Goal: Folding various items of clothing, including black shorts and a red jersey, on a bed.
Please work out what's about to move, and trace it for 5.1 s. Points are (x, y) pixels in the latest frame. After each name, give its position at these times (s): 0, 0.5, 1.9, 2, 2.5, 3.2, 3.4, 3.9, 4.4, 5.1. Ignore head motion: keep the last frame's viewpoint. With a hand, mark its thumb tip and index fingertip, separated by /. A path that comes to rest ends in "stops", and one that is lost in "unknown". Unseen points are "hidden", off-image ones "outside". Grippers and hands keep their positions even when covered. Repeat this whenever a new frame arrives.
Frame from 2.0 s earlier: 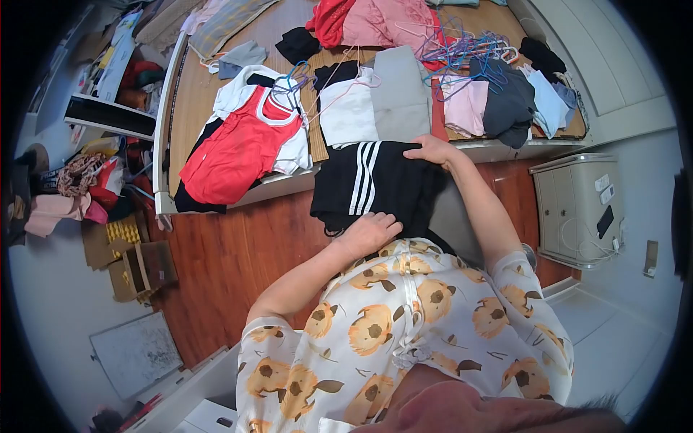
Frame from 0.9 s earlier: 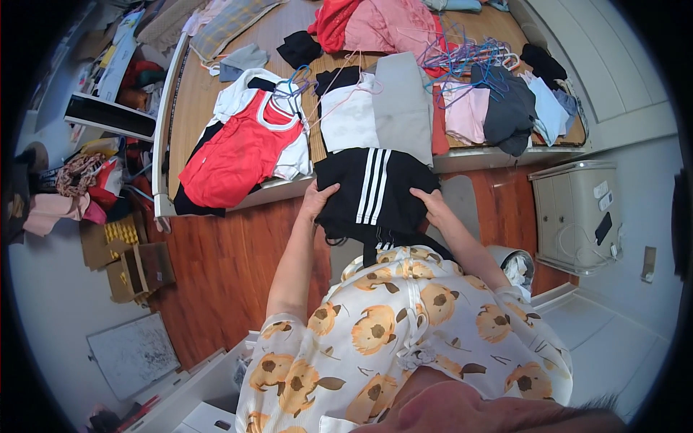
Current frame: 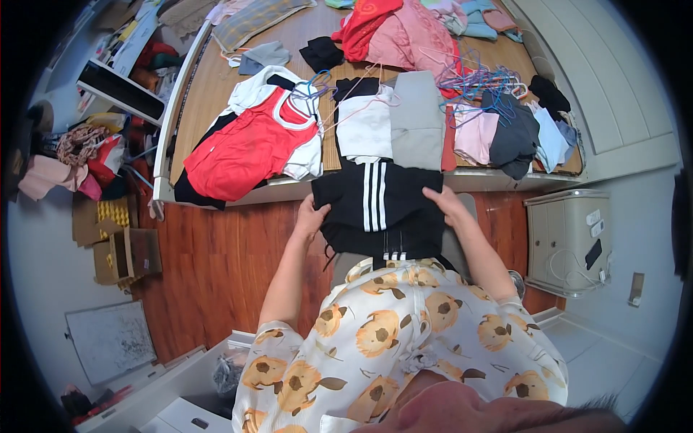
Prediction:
black shorts with white stripes: (380, 206) (383, 205) (360, 202) (358, 202) (361, 169) (368, 205) (364, 207) (365, 207) (360, 203) (332, 125)
left hand: (331, 204)/(327, 194) (377, 217)/(369, 184) (348, 228)/(363, 222) (347, 228)/(362, 222) (305, 182)/(318, 168) (342, 211)/(339, 207) (338, 214)/(335, 211) (339, 214)/(328, 210) (334, 216)/(333, 210) (307, 161)/(309, 159)
right hand: (424, 188)/(421, 182) (427, 202)/(419, 200) (383, 169)/(387, 154) (382, 172)/(383, 159) (416, 183)/(417, 177) (396, 207)/(401, 201) (391, 199)/(392, 193) (392, 200)/(398, 192) (393, 188)/(389, 187) (396, 133)/(384, 142)

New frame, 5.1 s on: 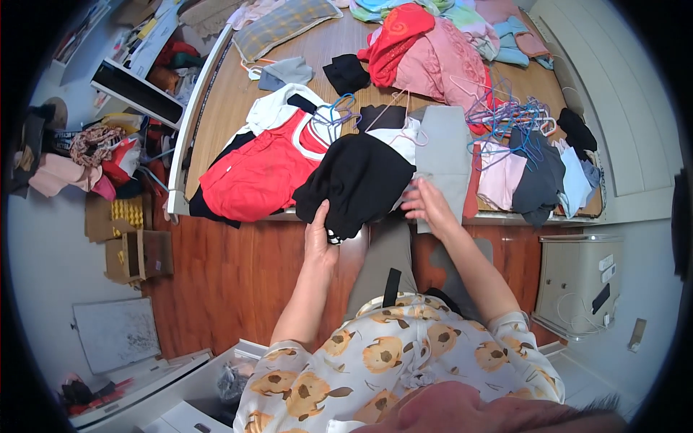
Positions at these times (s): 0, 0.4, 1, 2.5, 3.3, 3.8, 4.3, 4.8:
black shorts with white stripes: (355, 182) (357, 148) (340, 50) (355, 72) stops
red jersey with white trim: (261, 170) (261, 170) (261, 170) (242, 167) (380, 186) (383, 205) (417, 228) (396, 244)
purple wire hanger: hidden hidden hidden (226, 115) (326, 132) (402, 191) (462, 228) (435, 304)
left hand: (327, 203)/(329, 197) (334, 172)/(338, 171) (333, 74)/(339, 81) (246, 152)/(253, 162) (412, 269)/(396, 253) (444, 285)/(426, 278) (438, 294)/(440, 285) (402, 263)/(359, 236)
right hand: (421, 179)/(408, 184) (392, 160)/(395, 156) (384, 187)/(379, 178) (384, 218)/(378, 217) (394, 280)/(387, 241) (471, 275)/(478, 230) (459, 260)/(450, 240) (433, 317)/(424, 307)

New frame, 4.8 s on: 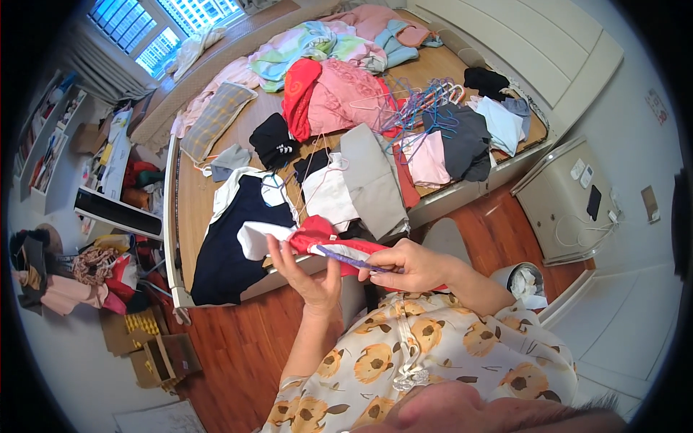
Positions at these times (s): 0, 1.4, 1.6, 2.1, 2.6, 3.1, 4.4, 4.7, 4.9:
red jersey with white trim: (330, 244) (348, 262) (362, 268) (374, 250) (359, 241) (356, 234) (358, 241) (322, 245) (328, 238)
purple wire hanger: (349, 260) (393, 242) (402, 246) (441, 167) (394, 135) (355, 156) stops
left hand: (336, 253)/(284, 240) (292, 254)/(295, 245) (302, 256)/(304, 242) (336, 248)/(348, 239) (324, 235)/(335, 221) (331, 227)/(344, 207) (320, 261)/(332, 239) (291, 237)/(314, 219) (291, 235)/(312, 216)
right hand: (376, 282)/(364, 277) (405, 254)/(399, 256) (423, 251)/(413, 255) (481, 157)/(469, 156) (410, 142)/(406, 143) (391, 248)/(377, 227) (385, 196)/(381, 185) (374, 280)/(361, 231) (374, 259)/(363, 229)

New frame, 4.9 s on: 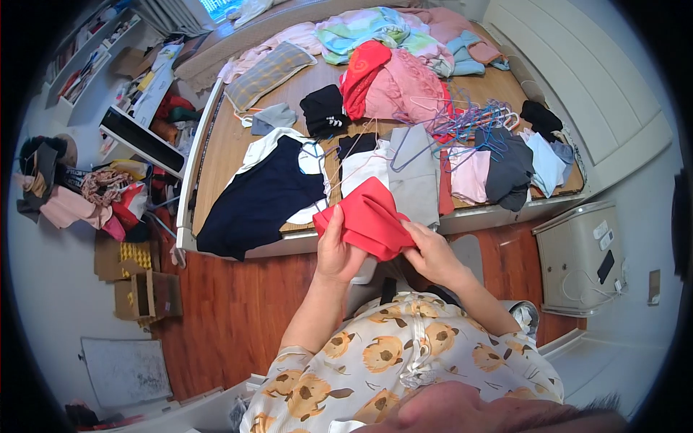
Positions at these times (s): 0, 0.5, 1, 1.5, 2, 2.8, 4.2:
red jersey with white trim: (367, 221) (405, 237) (403, 250) (387, 242) (390, 241) (396, 241) (402, 257)
left hand: (331, 208)/(358, 195) (403, 254)/(402, 216) (397, 240)/(401, 237) (354, 216)/(370, 228) (371, 223)/(378, 235) (358, 217)/(371, 214) (399, 252)/(396, 230)
right hand: (404, 254)/(402, 222) (423, 225)/(413, 221) (408, 231)/(405, 229) (405, 247)/(402, 245) (406, 238)/(405, 239) (439, 207)/(431, 204) (420, 245)/(406, 234)

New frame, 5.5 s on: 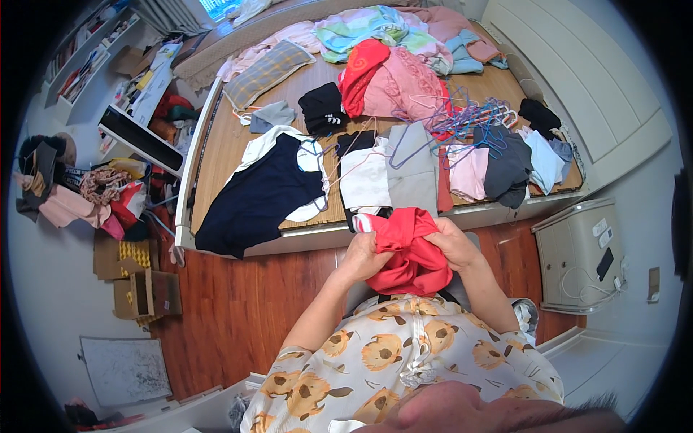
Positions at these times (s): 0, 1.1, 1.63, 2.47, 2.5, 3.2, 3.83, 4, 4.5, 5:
red jersey with white trim: (408, 251) (403, 250) (410, 252) (408, 253) (408, 252) (399, 262) stops
left hand: (392, 252)/(395, 237) (398, 257)/(402, 235) (400, 263)/(404, 253) (399, 251)/(407, 237) (399, 251)/(407, 237) (398, 249)/(405, 237) (397, 250)/(402, 239) (397, 250)/(402, 239) (397, 249)/(402, 241) (394, 246)/(398, 234)
right hand: (420, 234)/(407, 227) (411, 241)/(397, 235) (417, 228)/(406, 226) (410, 233)/(405, 224) (410, 231)/(406, 222) (402, 259)/(400, 232) (403, 261)/(404, 243) (403, 261)/(405, 245) (402, 258)/(405, 245) (401, 255)/(404, 244)

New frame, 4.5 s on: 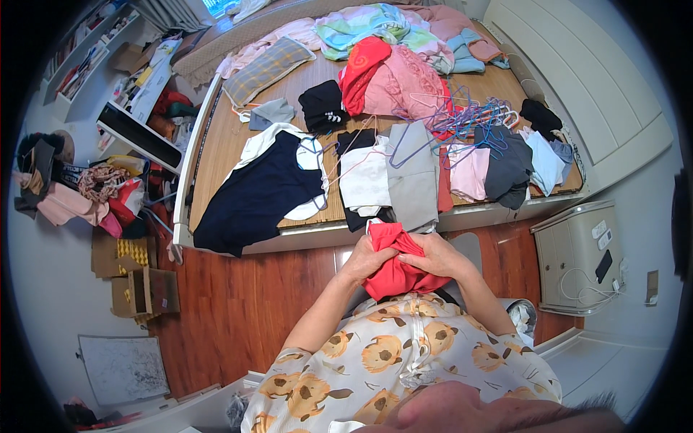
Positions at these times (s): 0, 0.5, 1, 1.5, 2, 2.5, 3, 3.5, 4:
red jersey with white trim: (396, 264) (396, 263) (397, 263) (409, 255) (395, 257) (389, 247) (388, 252) (391, 248) (399, 246)
left hand: (396, 250)/(401, 242) (394, 247)/(398, 235) (393, 248)/(397, 230) (401, 257)/(402, 228) (374, 231)/(386, 224) (372, 224)/(384, 216) (361, 225)/(372, 217) (362, 224)/(373, 216) (373, 226)/(380, 222)
right hand: (402, 259)/(405, 246) (401, 256)/(404, 245) (407, 250)/(396, 243) (414, 236)/(402, 233) (414, 226)/(409, 223) (410, 242)/(411, 226) (407, 240)/(404, 234) (419, 226)/(416, 232) (431, 219)/(429, 222)

